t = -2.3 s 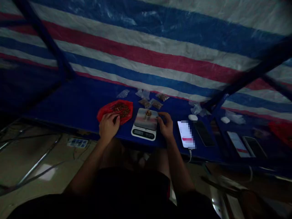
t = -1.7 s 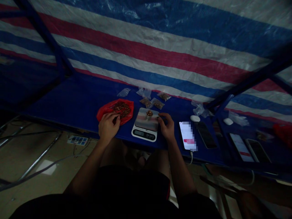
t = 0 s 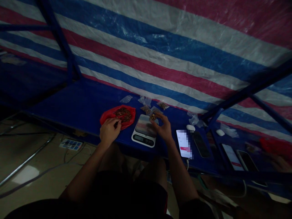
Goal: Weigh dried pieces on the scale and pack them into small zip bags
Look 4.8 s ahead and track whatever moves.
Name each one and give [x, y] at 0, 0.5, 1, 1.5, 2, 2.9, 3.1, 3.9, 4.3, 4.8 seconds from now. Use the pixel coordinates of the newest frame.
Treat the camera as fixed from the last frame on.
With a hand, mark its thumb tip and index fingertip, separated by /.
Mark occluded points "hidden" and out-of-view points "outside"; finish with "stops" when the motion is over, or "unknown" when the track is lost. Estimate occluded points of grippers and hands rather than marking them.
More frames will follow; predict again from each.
left hand: [120, 121]/[121, 122] [120, 121]/[121, 122] [120, 121]/[121, 122] [119, 121]/[121, 122] [120, 121]/[121, 122] [120, 121]/[121, 122] [120, 121]/[121, 122] [120, 121]/[121, 122] [122, 124]/[123, 122] [140, 146]/[144, 143]
right hand: [152, 121]/[155, 114] [152, 121]/[155, 114] [152, 121]/[154, 115] [150, 122]/[153, 116] [150, 124]/[152, 117] [165, 122]/[163, 121] [164, 122]/[162, 122] [162, 123]/[161, 122] [150, 126]/[154, 117] [149, 124]/[154, 115]

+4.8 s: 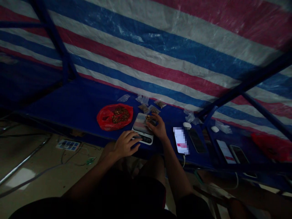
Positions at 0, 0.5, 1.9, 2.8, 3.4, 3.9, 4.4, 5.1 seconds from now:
small clump of brown dried pieces: [148, 118] [134, 112] hidden hidden hidden hidden hidden hidden
left hand: [138, 144]/[143, 140] [142, 148]/[145, 140] [140, 134]/[140, 121] [134, 130]/[138, 120] [134, 130]/[139, 122] [134, 130]/[139, 122] [134, 130]/[138, 120] [134, 132]/[137, 119]
right hand: [147, 123]/[151, 114] [135, 116]/[134, 111] [160, 124]/[161, 119] [152, 138]/[154, 125] [152, 139]/[152, 126] [153, 139]/[154, 125] stops

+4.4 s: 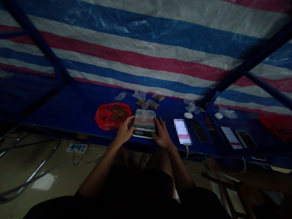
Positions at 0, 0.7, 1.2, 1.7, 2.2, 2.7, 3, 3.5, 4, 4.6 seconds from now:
brown dried piece: hidden hidden hidden hidden hidden [123, 111] [133, 108] [147, 111] [149, 113] [145, 116]
left hand: [133, 127]/[135, 117] [134, 128]/[135, 116] [134, 128]/[135, 115] [132, 126]/[133, 117] [123, 117]/[124, 113] [122, 113]/[124, 114] [132, 109]/[135, 109] [146, 114]/[150, 114] [150, 113]/[154, 110] [132, 115]/[135, 115]
right hand: [152, 134]/[154, 118] [153, 134]/[153, 118] [153, 134]/[155, 117] [154, 132]/[156, 117] [159, 127]/[162, 117] [161, 126]/[163, 118] [161, 126]/[163, 119] [162, 125]/[163, 119] [161, 126]/[162, 120] [161, 126]/[160, 122]

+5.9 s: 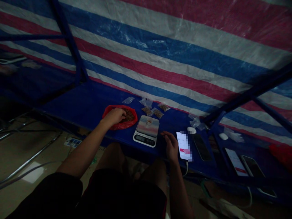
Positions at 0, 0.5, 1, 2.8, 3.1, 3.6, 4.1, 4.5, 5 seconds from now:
brown dried piece: [125, 116] [138, 113] [151, 120] [152, 123] [152, 123] [152, 123] [152, 123] hidden hidden
brown dried piece: hidden hidden hidden hidden hidden [128, 118] [142, 114] [154, 121] [153, 121]
left hand: [124, 117]/[126, 117] [137, 113]/[140, 113] [150, 120]/[151, 123] [117, 121]/[118, 120] [125, 121]/[129, 119] [126, 120]/[129, 120] [140, 114]/[144, 114] [152, 121]/[155, 124] [151, 122]/[154, 125]

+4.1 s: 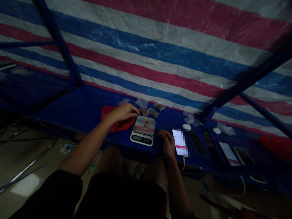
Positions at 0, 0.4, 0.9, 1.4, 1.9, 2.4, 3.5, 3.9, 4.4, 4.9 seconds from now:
brown dried piece: [138, 114] [150, 120] [149, 121] [148, 122] [148, 122] [148, 122] [148, 122] [148, 122] [148, 122] hidden
brown dried piece: hidden hidden hidden hidden hidden hidden hidden [129, 116] [131, 112] [150, 120]
left hand: [136, 114]/[139, 114] [148, 121]/[151, 123] [147, 122]/[150, 124] [148, 116]/[151, 118] [132, 122]/[134, 121] [141, 117]/[141, 117] [123, 118]/[127, 114] [128, 118]/[130, 117] [130, 112]/[132, 112] [149, 121]/[150, 123]

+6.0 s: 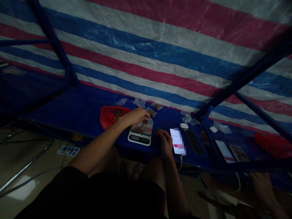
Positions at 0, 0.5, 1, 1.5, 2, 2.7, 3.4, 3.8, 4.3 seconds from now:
left hand: [147, 118]/[150, 121] [134, 123]/[137, 124] [135, 125]/[137, 126] [140, 128]/[142, 131] [145, 122]/[147, 124] [146, 119]/[149, 121] [148, 122]/[150, 122] [148, 118]/[149, 116] [142, 117]/[146, 115]

